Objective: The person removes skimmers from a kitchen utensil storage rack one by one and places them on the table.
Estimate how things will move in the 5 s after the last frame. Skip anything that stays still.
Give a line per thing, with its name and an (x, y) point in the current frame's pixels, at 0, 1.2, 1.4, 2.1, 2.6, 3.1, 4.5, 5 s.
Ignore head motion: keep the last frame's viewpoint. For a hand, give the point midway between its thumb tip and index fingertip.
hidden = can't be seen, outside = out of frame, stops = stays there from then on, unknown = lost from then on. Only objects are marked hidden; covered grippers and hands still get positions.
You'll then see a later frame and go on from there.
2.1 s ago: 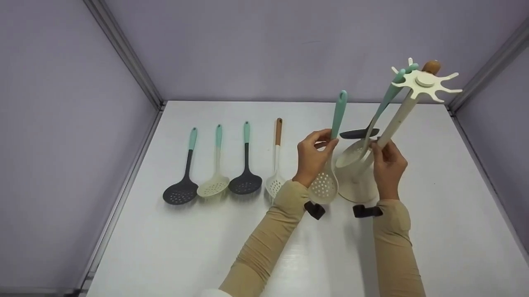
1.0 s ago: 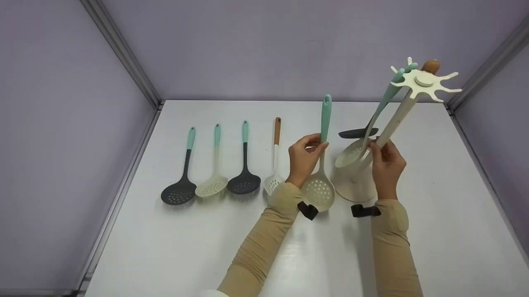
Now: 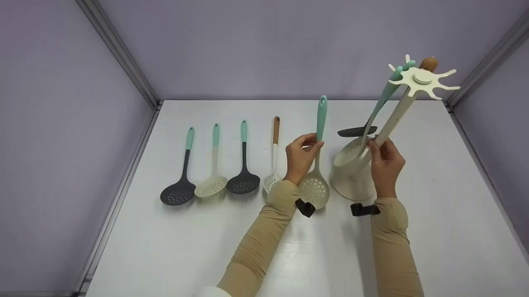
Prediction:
cream skimmer with teal handle: (317, 153) (316, 154) (315, 153) (315, 153) (313, 153) (312, 156) (305, 161) (305, 165)
left hand: (320, 138) (319, 138) (318, 138) (317, 136) (315, 136) (314, 137) (304, 148) (298, 150)

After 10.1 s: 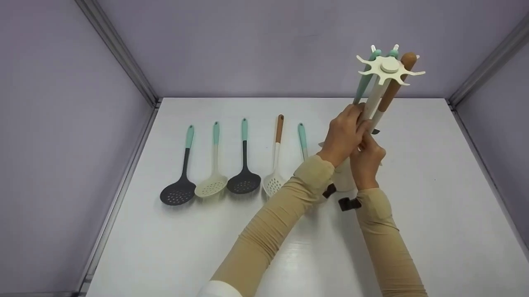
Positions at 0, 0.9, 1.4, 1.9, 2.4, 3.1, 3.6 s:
right hand: (354, 131) (357, 135) (367, 135) (383, 122) (385, 105) (383, 98) (381, 98)

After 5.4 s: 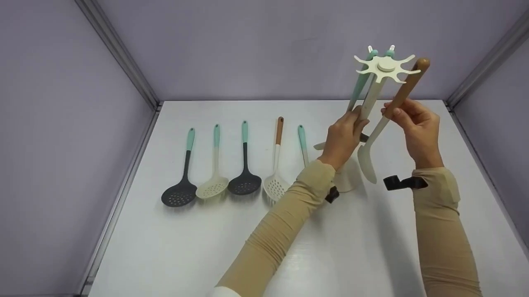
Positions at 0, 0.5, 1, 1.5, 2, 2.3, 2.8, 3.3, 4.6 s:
white skimmer with brown handle: (384, 120) (385, 128) (385, 134) (381, 141) (380, 143) (378, 148) (377, 150) stops
right hand: (390, 104) (390, 111) (389, 116) (383, 122) (384, 124) (382, 126) (380, 127) (377, 127) (375, 124)

